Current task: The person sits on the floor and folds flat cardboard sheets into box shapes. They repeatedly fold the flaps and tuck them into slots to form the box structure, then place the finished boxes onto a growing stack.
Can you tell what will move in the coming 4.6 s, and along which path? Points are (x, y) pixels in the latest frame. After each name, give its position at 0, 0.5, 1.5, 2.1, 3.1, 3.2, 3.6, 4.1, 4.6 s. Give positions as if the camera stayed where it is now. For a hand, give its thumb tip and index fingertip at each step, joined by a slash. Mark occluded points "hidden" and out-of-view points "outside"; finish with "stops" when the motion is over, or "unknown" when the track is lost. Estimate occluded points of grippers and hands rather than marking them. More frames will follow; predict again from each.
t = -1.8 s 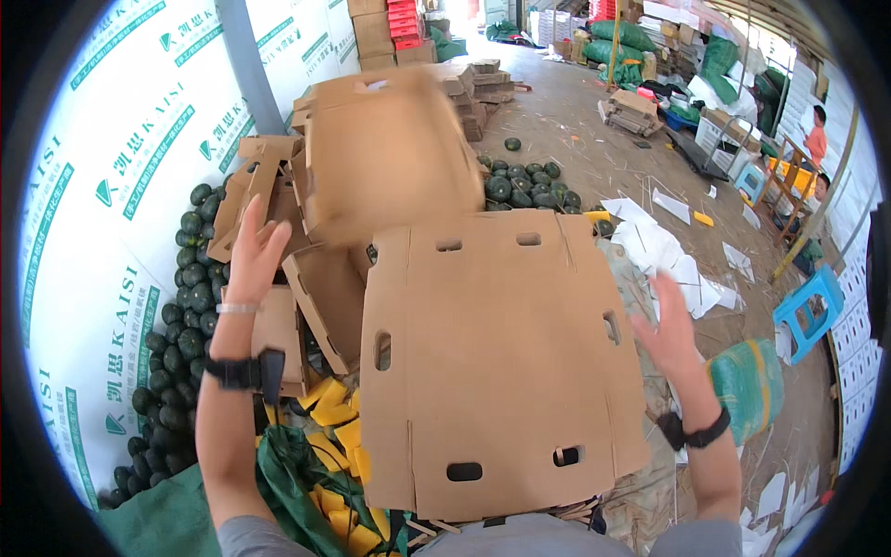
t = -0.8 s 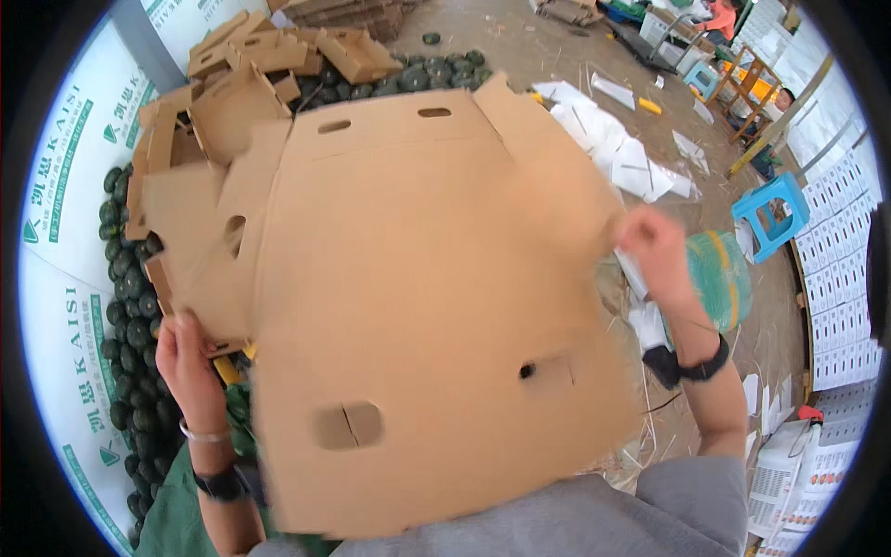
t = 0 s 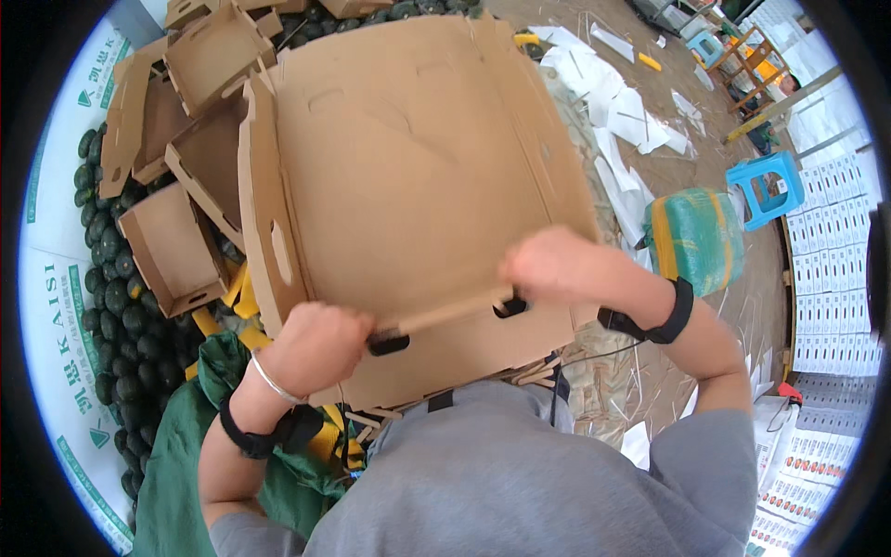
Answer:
brown cardboard tray box: (411, 195) (391, 276) (441, 295) (176, 21) stops
brown cardboard tray box: (459, 355) (459, 355) (459, 355) (416, 186) (414, 245) (414, 226) (415, 218) (383, 282) (406, 280)
left hand: (348, 356)/(354, 332) (202, 245)/(228, 220) (300, 231)/(300, 212) (287, 301)/(252, 263) (323, 405)/(305, 374) (293, 368)/(273, 340) (372, 348)/(383, 321) (212, 218)/(227, 206) (268, 236)/(278, 208)
right hand: (535, 292)/(520, 278) (513, 347)/(484, 318) (474, 175)/(478, 167) (569, 234)/(597, 185) (581, 336)/(580, 298) (572, 289)/(577, 250) (539, 303)/(528, 293) (548, 373)/(526, 326) (569, 159)/(533, 160)

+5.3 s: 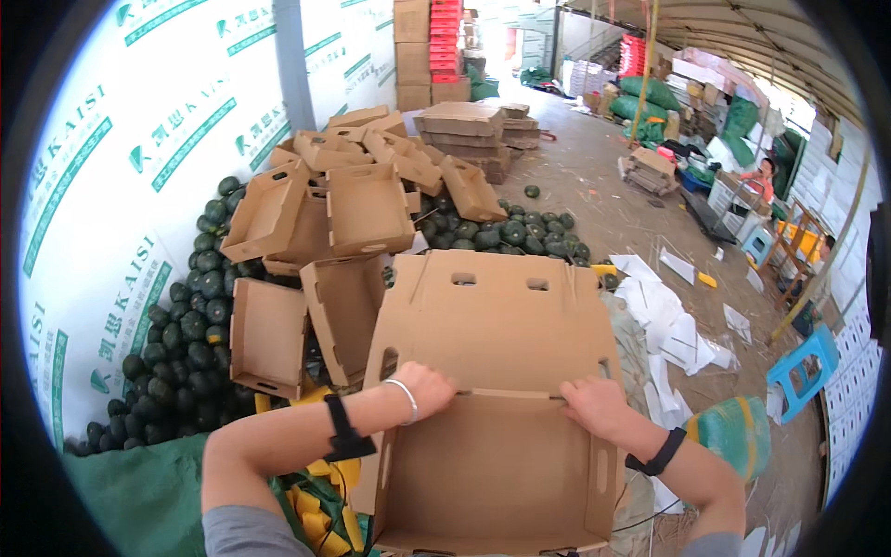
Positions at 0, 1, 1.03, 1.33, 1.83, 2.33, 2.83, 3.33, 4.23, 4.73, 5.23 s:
brown cardboard tray box: (498, 466) (388, 125) stops
brown cardboard tray box: (494, 327) (507, 374) (511, 374) (504, 384) (507, 364) (661, 282) (494, 437) (496, 470) (330, 139) stops
left hand: (441, 400)/(433, 389) (426, 457)/(428, 421) (420, 453)/(421, 421) (347, 452)/(361, 443) (437, 465)/(441, 432) (383, 356)/(390, 326) (391, 381)/(406, 373) (419, 419)/(434, 395) (383, 443)/(356, 397) (420, 442)/(424, 419) (385, 467)/(381, 454)
right hand: (567, 409)/(571, 390) (573, 447)/(566, 429) (585, 441)/(580, 425) (610, 467)/(616, 454) (581, 455)/(589, 429) (617, 407)/(620, 397) (587, 403)/(575, 389) (582, 420)/(574, 412) (596, 443)/(621, 407) (599, 430)/(600, 418) (600, 474)/(606, 460)

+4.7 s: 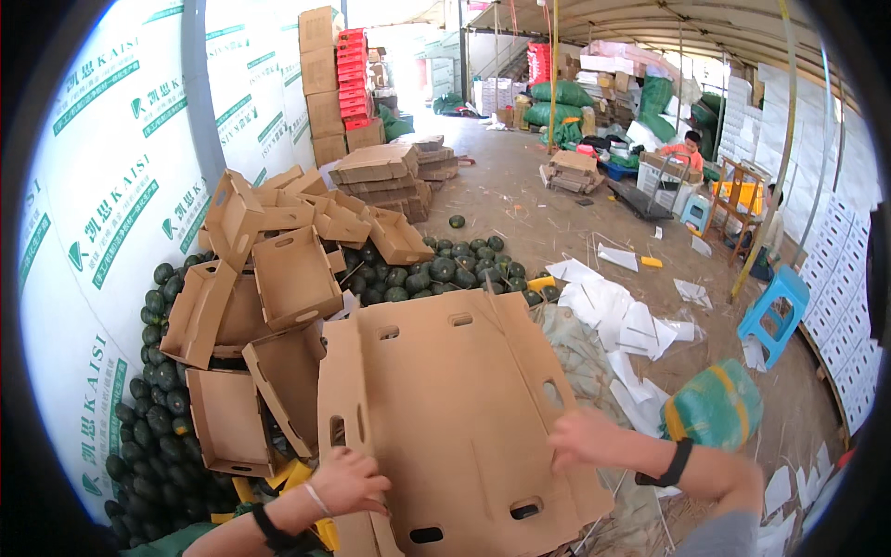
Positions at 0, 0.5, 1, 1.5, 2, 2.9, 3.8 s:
brown cardboard tray box: (448, 418) (436, 432) (438, 421) (455, 466) (457, 489) (310, 287) (258, 227)
brown cardboard tray box: hidden hidden (422, 330) (422, 330) (422, 330) (422, 330) (501, 429)
left hand: (379, 505)/(375, 483) (352, 535)/(344, 524) (393, 517)/(395, 505) (307, 430)/(312, 413) (342, 453)/(338, 434) (242, 346)/(222, 328) (433, 497)/(413, 455)
right hand: (554, 452)/(553, 441) (569, 493)/(570, 479) (527, 496)/(514, 483) (535, 529)/(524, 515) (555, 406)/(531, 408) (573, 382)/(588, 342) (581, 457)/(611, 422)

